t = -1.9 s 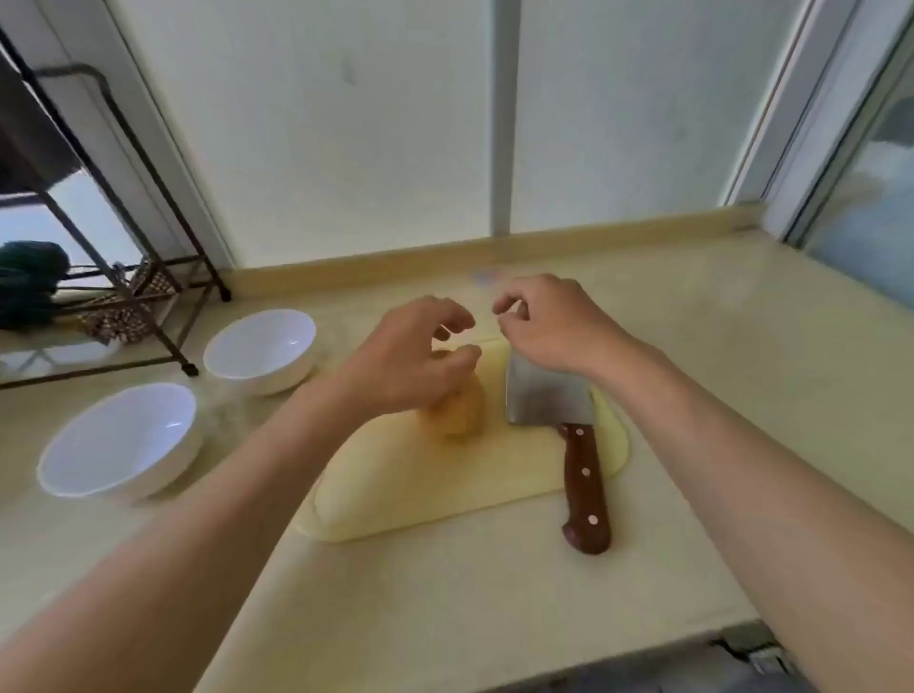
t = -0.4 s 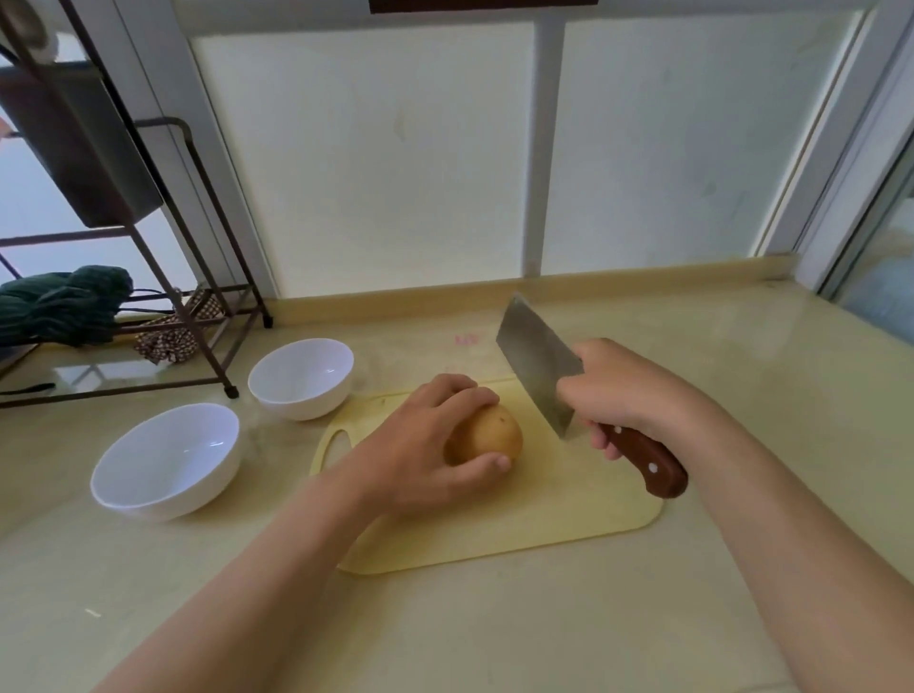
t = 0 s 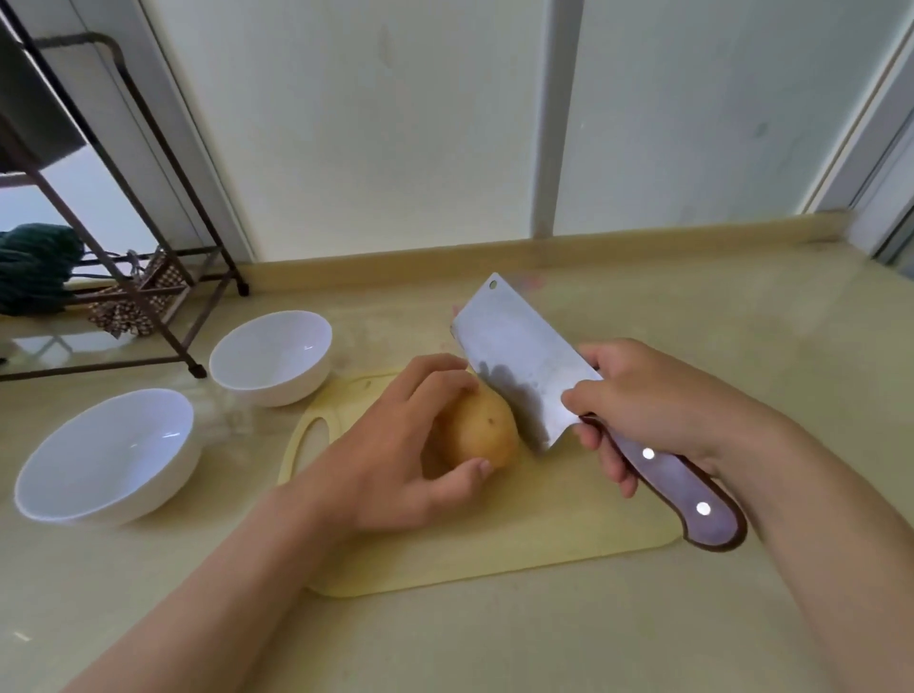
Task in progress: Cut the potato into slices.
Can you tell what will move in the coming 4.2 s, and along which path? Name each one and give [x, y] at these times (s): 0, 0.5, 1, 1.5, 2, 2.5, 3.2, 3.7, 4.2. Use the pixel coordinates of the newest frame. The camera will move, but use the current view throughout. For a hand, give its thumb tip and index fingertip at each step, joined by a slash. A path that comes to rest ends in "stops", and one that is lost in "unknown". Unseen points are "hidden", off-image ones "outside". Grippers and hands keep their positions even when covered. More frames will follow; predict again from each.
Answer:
cleaver with brown wooden handle: [528, 360] [523, 379] [521, 381] [521, 381] [519, 382] [529, 374] [517, 367] [502, 354] [515, 368]
yellow potato: [474, 426] [479, 430] [472, 429] [440, 429] [411, 432] [470, 416] [470, 423] stops
left hand: [486, 463]/[478, 382] [494, 468]/[486, 392] [491, 466]/[480, 395] [441, 467]/[463, 380] [426, 487]/[432, 384] [499, 474]/[480, 377] [488, 462]/[467, 389] [492, 457]/[476, 390] [493, 454]/[481, 390]
right hand: [583, 400]/[565, 402] [570, 417]/[544, 409] [569, 414]/[548, 411] [576, 416]/[554, 417] [578, 419]/[550, 419] [581, 412]/[550, 409] [566, 389]/[549, 393] [568, 375]/[542, 368] [549, 386]/[559, 410]

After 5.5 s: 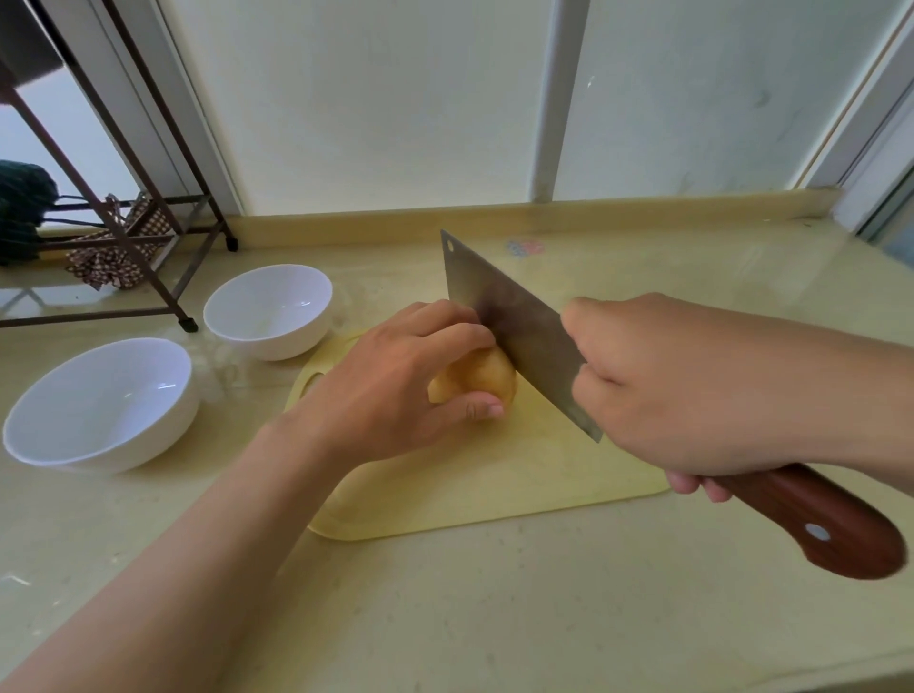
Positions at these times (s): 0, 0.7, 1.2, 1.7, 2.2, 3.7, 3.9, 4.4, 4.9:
cleaver with brown wooden handle: [531, 334] [505, 313] [483, 325] [528, 336] [550, 324] [515, 306] [513, 307] [517, 309] [534, 324]
left hand: [499, 401]/[489, 343] [500, 400]/[486, 342] [496, 409]/[481, 349] [468, 425]/[456, 362] [468, 421]/[462, 357] [487, 410]/[475, 350] [490, 408]/[476, 348] stops
right hand: [557, 361]/[573, 385] [550, 341]/[559, 356] [528, 367]/[524, 371] [589, 367]/[564, 349] [614, 358]/[587, 363] [593, 328]/[589, 349] [585, 323]/[576, 338] [594, 326]/[597, 345] [569, 342]/[581, 366]

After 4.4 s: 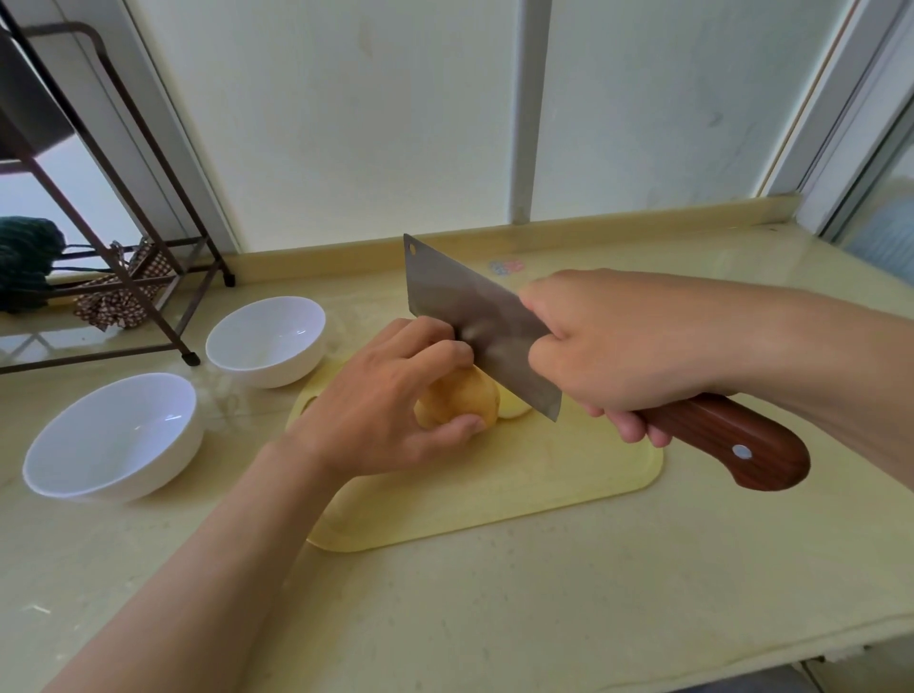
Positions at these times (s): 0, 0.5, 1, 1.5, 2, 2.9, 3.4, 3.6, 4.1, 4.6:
cleaver with brown wooden handle: [491, 326] [508, 339] [499, 342] [491, 336] [466, 344] [476, 360] [507, 320] [498, 323] [481, 332] [483, 320]
left hand: [477, 417]/[464, 363] [478, 417]/[467, 363] [480, 413]/[465, 359] [481, 408]/[464, 357] [482, 415]/[465, 362] [466, 428]/[450, 375] [461, 427]/[447, 373] [463, 428]/[452, 372] stops
right hand: [561, 337]/[565, 354] [540, 353]/[553, 375] [529, 358]/[546, 381] [542, 352]/[543, 355] [511, 372]/[512, 381] [526, 382]/[518, 383] [578, 337]/[565, 345] [564, 339]/[550, 348] [542, 349]/[527, 353] [556, 346]/[539, 361]

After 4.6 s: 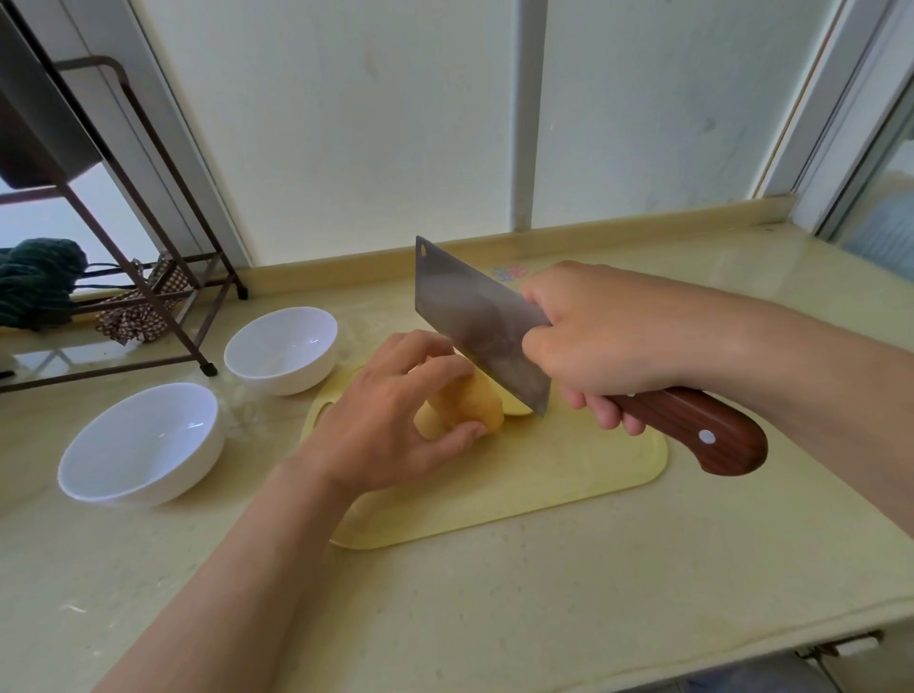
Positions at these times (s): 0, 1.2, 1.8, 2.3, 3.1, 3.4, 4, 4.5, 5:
cleaver with brown wooden handle: [490, 323] [504, 339] [501, 342] [487, 344] [480, 346] [467, 358] [506, 393] [488, 360] [486, 348]
right hand: [561, 346]/[545, 361] [540, 352]/[556, 374] [545, 360]/[560, 386] [544, 365]/[543, 367] [530, 374]/[531, 378] [513, 398]/[507, 397] [553, 412]/[554, 416] [538, 373]/[525, 370] [546, 364]/[534, 366]

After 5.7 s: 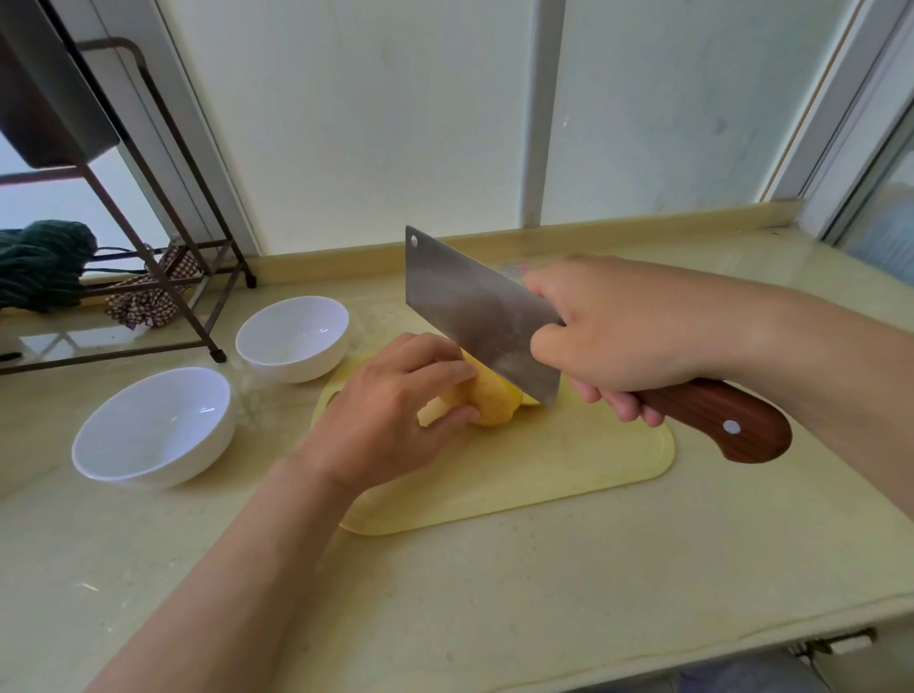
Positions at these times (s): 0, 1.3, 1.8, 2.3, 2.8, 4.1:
cleaver with brown wooden handle: [488, 313] [519, 346] [493, 342] [467, 341] [462, 343] [480, 354]
left hand: [468, 404]/[466, 370] [468, 403]/[468, 370] [465, 399]/[460, 367] [464, 397]/[458, 371] [464, 402]/[462, 374] [480, 410]/[481, 382]
right hand: [557, 337]/[542, 341] [556, 374]/[565, 389] [531, 360]/[551, 392] [523, 364]/[527, 367] [516, 373]/[521, 385] [532, 388]/[532, 395]

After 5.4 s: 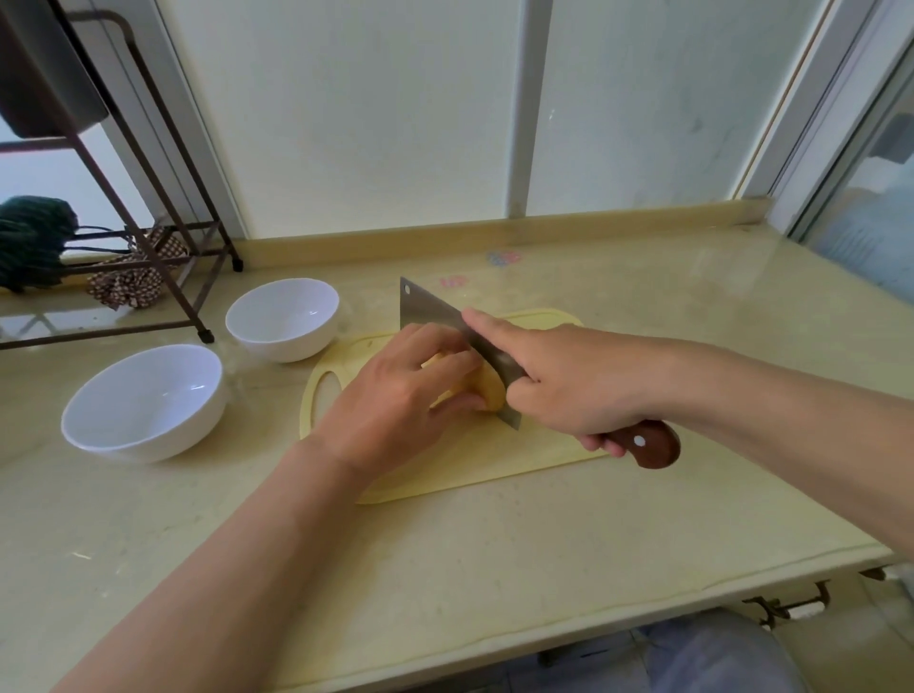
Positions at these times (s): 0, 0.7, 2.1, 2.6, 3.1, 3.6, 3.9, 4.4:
cleaver with brown wooden handle: [477, 346] [486, 356] [512, 289] [509, 282] [473, 321] [473, 317] [481, 317] [485, 318]
yellow potato: [473, 381] [466, 376] [440, 379] [394, 341] [417, 360] [431, 353] stops
left hand: [475, 386]/[467, 359] [469, 388]/[462, 353] [457, 397]/[438, 365] [386, 310]/[380, 329] [398, 346]/[402, 350] [423, 322]/[390, 306] [426, 319]/[403, 299] [428, 326]/[421, 305]
right hand: [521, 375]/[457, 295] [526, 385]/[461, 305] [583, 322]/[519, 235] [578, 321]/[518, 228] [532, 354]/[475, 259] [531, 345]/[472, 256] [535, 346]/[476, 257] [543, 341]/[471, 258]

